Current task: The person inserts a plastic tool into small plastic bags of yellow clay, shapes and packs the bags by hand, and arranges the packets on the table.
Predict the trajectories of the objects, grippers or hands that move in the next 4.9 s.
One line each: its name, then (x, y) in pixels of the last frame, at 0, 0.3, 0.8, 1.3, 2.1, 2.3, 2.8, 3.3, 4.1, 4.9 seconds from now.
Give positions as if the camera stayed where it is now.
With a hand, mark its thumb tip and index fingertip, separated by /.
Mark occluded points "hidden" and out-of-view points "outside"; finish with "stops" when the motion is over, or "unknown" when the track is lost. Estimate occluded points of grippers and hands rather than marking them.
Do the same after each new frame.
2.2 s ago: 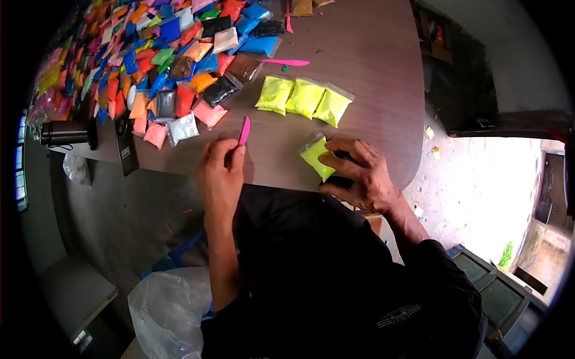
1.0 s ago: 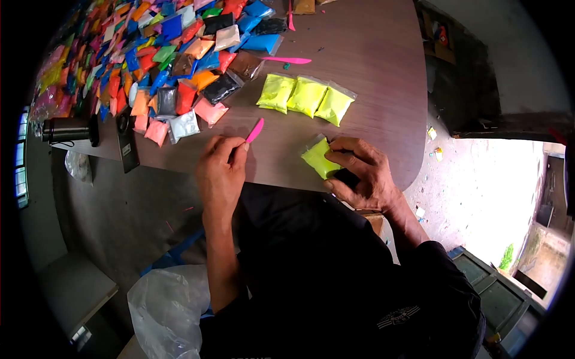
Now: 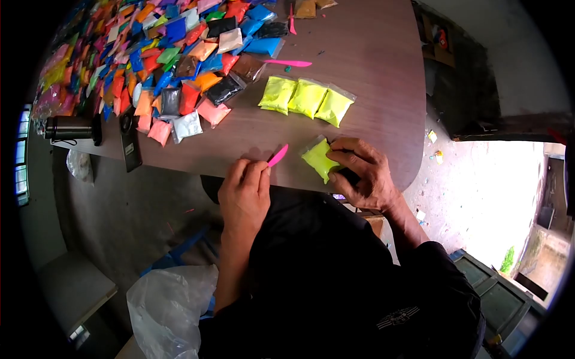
pink plastic clay knife: (277, 157) (278, 164) (304, 163) (311, 143) (320, 141) (319, 158) (309, 157) (311, 155) (322, 141) (315, 158)
left hand: (267, 170)/(264, 166) (269, 175)/(265, 173) (293, 176)/(290, 173) (299, 149)/(298, 149) (310, 146)/(306, 151) (307, 163)/(306, 164) (296, 164)/(294, 164) (298, 161)/(297, 162) (310, 147)/(306, 152) (304, 163)/(302, 165)
right hand: (337, 176)/(333, 157) (337, 174)/(332, 157) (339, 180)/(333, 163) (336, 178)/(328, 166) stops

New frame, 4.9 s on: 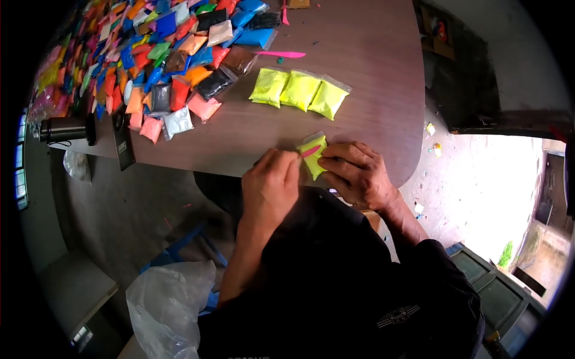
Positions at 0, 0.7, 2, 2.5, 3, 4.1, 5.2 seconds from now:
pink plastic clay knife: (309, 153) (291, 146) (282, 155) (292, 164) (279, 157) (268, 167) (270, 160)
small bag of yellow clay: (314, 156) (314, 156) (314, 157) (303, 157) (303, 156) (301, 160) (293, 158)
left hand: (297, 158)/(295, 160) (283, 154)/(280, 155) (275, 165)/(270, 164) (285, 172)/(281, 173) (274, 168)/(271, 169) (263, 177)/(256, 177) (265, 168)/(261, 166)
right hand: (330, 174)/(323, 162) (328, 176)/(323, 163) (328, 168)/(319, 155) (317, 160)/(312, 146) (315, 157)/(313, 147) (318, 165)/(307, 149) (303, 179)/(302, 155)

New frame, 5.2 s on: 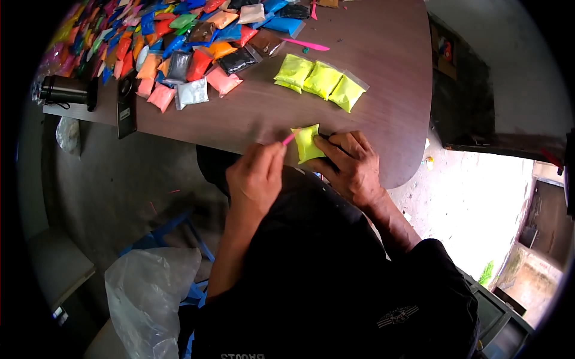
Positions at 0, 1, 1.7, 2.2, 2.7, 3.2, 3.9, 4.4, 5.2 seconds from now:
pink plastic clay knife: (287, 141) (302, 155) (272, 143) (262, 132) (264, 112) (249, 104) (246, 103) (246, 104) (253, 91)
small bag of yellow clay: (308, 144) (304, 151) (303, 151) (304, 153) (336, 134) (351, 94) stops
left hand: (280, 149)/(277, 146) (297, 167)/(294, 167) (269, 155)/(265, 155) (253, 140)/(251, 144) (258, 120)/(255, 124) (244, 113)/(240, 114) (242, 116)/(239, 115) (243, 115)/(239, 114) (249, 101)/(245, 98)
right hand: (314, 166)/(318, 141) (307, 168)/(310, 132) (304, 168)/(313, 135) (313, 167)/(310, 146) (335, 147)/(342, 126) (360, 105)/(371, 91) (349, 102)/(355, 84) (347, 101)/(352, 82) (373, 26)/(366, 21)

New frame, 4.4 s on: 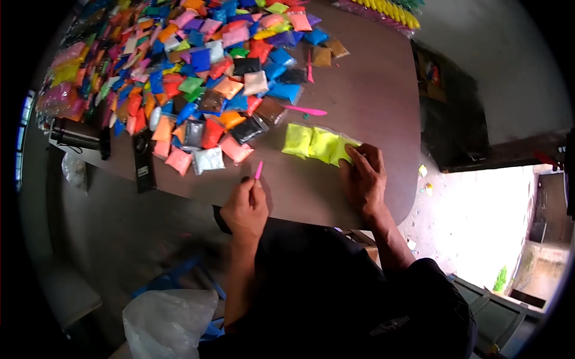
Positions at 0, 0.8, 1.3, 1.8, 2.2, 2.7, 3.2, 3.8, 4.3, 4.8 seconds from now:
pink plastic clay knife: (259, 171) (263, 160) (262, 161) (260, 155) (260, 153) (257, 159) (253, 165) (248, 171) (236, 181) (236, 181)
small bag of yellow clay: hidden (281, 27) (281, 27) (281, 27) (281, 26) (278, 12) (275, 91) (274, 178) (245, 196) (249, 199)
left hand: (257, 182)/(254, 181) (261, 169)/(258, 167) (261, 172)/(256, 168) (259, 169)/(255, 165) (257, 169)/(254, 163) (258, 169)/(255, 167) (250, 174)/(247, 172) (243, 180)/(238, 172) (238, 191)/(241, 185) (248, 204)/(251, 200)
right hand: (344, 162)/(348, 147) (363, 95)/(357, 91) (299, 33)/(298, 27) (291, 26)/(291, 17) (284, 34)/(287, 26) (284, 15)/(287, 14) (289, 86)/(282, 97) (284, 187)/(287, 175) (262, 202)/(266, 186) (251, 190)/(247, 184)

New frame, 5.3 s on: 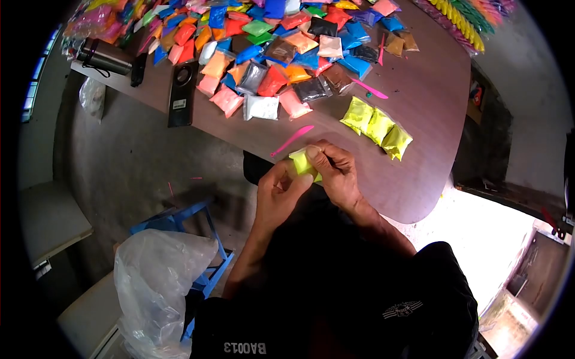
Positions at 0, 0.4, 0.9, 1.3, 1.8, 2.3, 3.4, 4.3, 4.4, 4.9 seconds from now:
pink plastic clay knife: (293, 139) (293, 139) (293, 139) (293, 139) (293, 139) (293, 139) (293, 139) (303, 135) (301, 133) (348, 169)
small bag of yellow clay: (305, 164) (304, 173) (307, 185) (313, 179) (315, 176) (317, 173) (320, 178) (358, 170) (354, 171) (354, 175)
left hand: (305, 172)/(303, 176) (300, 171)/(297, 180) (297, 169)/(296, 179) (313, 176)/(317, 167) (319, 181)/(321, 179) (321, 183)/(323, 180) (319, 178)/(325, 174) (295, 141)/(288, 135) (294, 140)/(289, 136) (335, 173)/(333, 169)
right hand: (308, 154)/(302, 154) (307, 161)/(301, 160) (306, 170)/(304, 168) (317, 163)/(314, 167) (321, 161)/(315, 168) (323, 159)/(318, 170) (324, 165)/(318, 168) (349, 172)/(357, 166) (342, 176)/(352, 169) (348, 183)/(354, 170)

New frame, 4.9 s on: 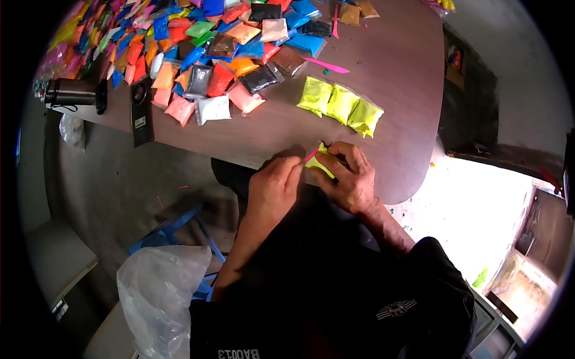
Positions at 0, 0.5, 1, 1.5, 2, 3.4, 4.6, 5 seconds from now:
pink plastic clay knife: (309, 157) (313, 149) (321, 140) (308, 155) (307, 159) (315, 177) (292, 168) (289, 164)
left hand: (299, 164)/(296, 159) (302, 156)/(298, 160) (308, 145)/(305, 144) (295, 160)/(292, 162) (296, 165)/(291, 168) (310, 184)/(304, 184) (287, 176)/(282, 177) (282, 172)/(278, 172)
right hand: (317, 171)/(320, 157) (321, 173)/(328, 159) (325, 172)/(328, 161) (327, 171)/(329, 165) (325, 169)/(328, 164) (331, 169)/(331, 163) (331, 168)/(332, 166) (328, 173)/(334, 167)

